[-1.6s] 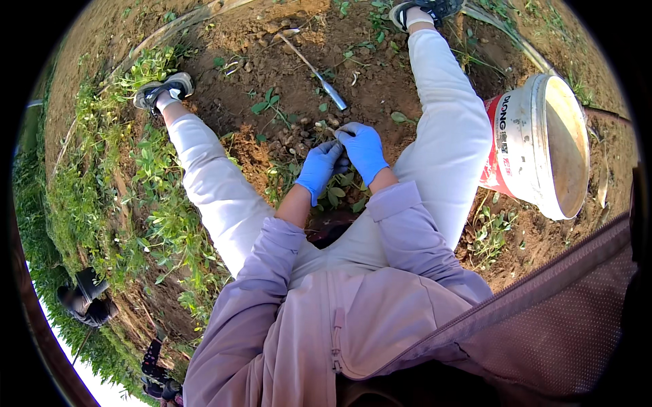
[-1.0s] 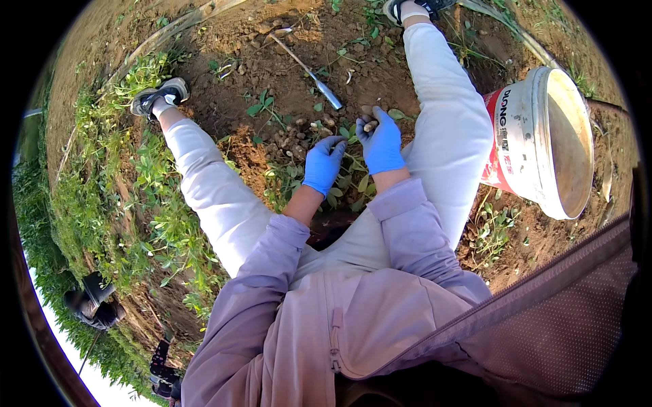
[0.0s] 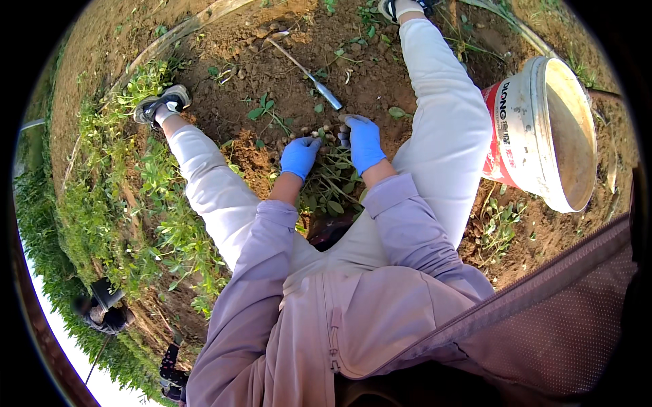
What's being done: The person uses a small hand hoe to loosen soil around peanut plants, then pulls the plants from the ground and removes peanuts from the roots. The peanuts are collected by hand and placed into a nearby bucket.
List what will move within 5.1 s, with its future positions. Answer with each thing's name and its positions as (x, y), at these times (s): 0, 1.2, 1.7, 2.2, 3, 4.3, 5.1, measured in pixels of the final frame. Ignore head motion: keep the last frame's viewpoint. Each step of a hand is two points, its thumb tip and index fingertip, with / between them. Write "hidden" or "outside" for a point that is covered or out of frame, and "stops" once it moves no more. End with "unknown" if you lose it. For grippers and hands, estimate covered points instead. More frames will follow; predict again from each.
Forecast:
handful of peanuts: (344, 133) hidden hidden (356, 116) hidden hidden hidden
left hand: (320, 141)/(316, 144) (318, 142)/(322, 140) (314, 143)/(318, 140) (324, 143)/(323, 137) (326, 133)/(331, 139) (319, 133)/(325, 142) (313, 129)/(322, 132)
right hand: (348, 116)/(340, 116) (321, 139)/(323, 139) (319, 137)/(326, 137) (361, 100)/(359, 103) (326, 123)/(327, 129) (339, 112)/(340, 125) (334, 126)/(334, 124)

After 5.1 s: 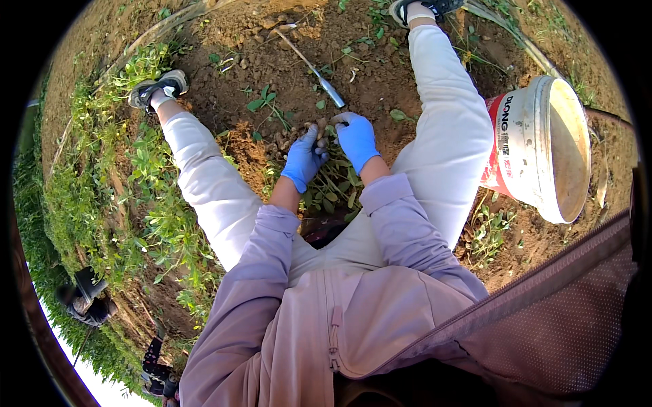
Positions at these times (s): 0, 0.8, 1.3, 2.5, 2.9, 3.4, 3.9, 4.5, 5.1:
uprooted peanut plant with pods: (327, 166) (327, 168) (326, 169) (321, 166) stops
handful of peanuts: hidden hidden (335, 127) (349, 123) (337, 130) (334, 136) (331, 138) stops
left hand: (313, 125)/(322, 129) (319, 125)/(325, 133) (311, 126)/(319, 123) (315, 127)/(314, 118) (303, 169)/(303, 153) (304, 168)/(300, 156) (303, 147)/(297, 144) (301, 150)/(303, 146) (306, 157)/(309, 144)
right hand: (334, 123)/(334, 122) (328, 122)/(328, 123) (325, 126)/(329, 129) (351, 105)/(346, 109) (337, 108)/(330, 115) (332, 116)/(327, 122) (328, 120)/(324, 125) stops

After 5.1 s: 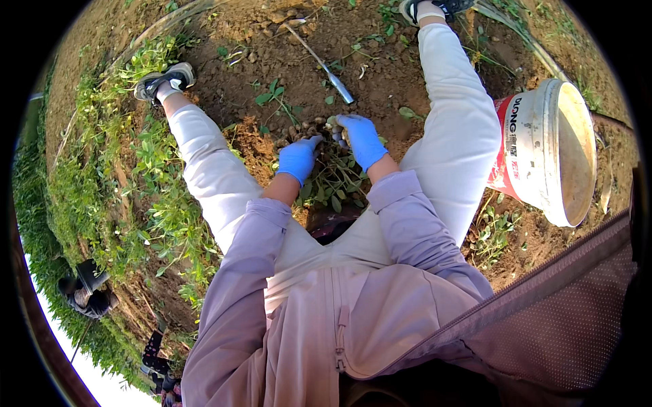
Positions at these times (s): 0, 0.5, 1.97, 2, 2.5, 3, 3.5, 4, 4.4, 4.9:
handful of peanuts: (340, 134) (339, 135) (339, 132) (339, 132) (335, 139) (336, 159) (342, 192) (331, 180) (330, 168) (323, 165)
left hand: (315, 152)/(319, 139) (305, 135)/(310, 134) (285, 139)/(284, 135) (288, 141)/(286, 138) (304, 150)/(292, 146) (310, 140)/(311, 131) (286, 147)/(289, 136) (309, 159)/(294, 139) (302, 164)/(305, 139) (300, 145)/(305, 138)
right hand: (339, 117)/(332, 122) (336, 117)/(330, 121) (335, 112)/(331, 118) (334, 112)/(330, 119) (330, 117)/(325, 125) (330, 140)/(323, 144) (337, 173)/(330, 178) (323, 163)/(318, 170) (331, 149)/(324, 157) (321, 150)/(316, 151)

